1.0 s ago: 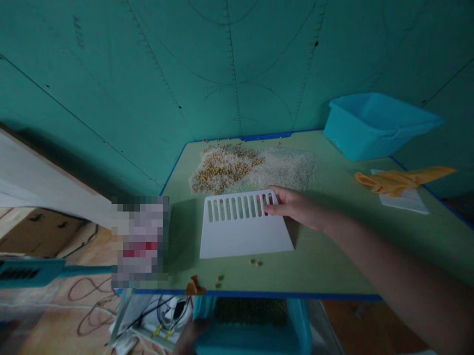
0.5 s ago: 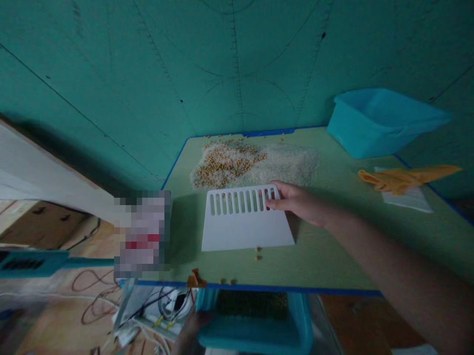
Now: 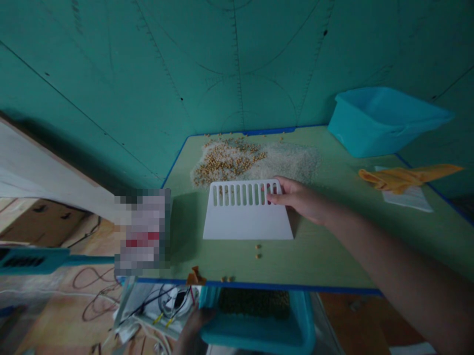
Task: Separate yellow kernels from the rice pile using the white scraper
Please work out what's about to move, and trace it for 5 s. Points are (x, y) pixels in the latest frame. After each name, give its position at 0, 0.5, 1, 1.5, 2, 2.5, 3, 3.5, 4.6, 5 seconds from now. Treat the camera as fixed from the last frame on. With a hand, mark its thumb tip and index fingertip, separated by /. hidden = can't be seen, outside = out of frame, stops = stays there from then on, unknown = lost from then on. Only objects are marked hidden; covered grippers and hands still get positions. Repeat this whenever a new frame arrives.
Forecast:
white slotted scraper: (248, 211) (256, 202) (258, 224) (255, 233) (260, 222) (264, 226) (260, 228) (262, 202) (247, 227) (247, 229)
left hand: (210, 308)/(209, 309) (212, 308)/(211, 307) (213, 307)/(217, 287) (213, 306)/(217, 287) (214, 307)/(220, 287) (214, 306)/(218, 290) (212, 306)/(217, 287) (212, 301)/(216, 291) (219, 307)/(215, 286) unknown
right hand: (266, 200)/(265, 193) (274, 188)/(271, 180) (269, 202)/(267, 196) (269, 209)/(266, 204) (272, 200)/(270, 195) (273, 199)/(272, 194) (271, 201)/(270, 197) (279, 191)/(277, 181) (265, 218)/(260, 208) (264, 217)/(258, 206)

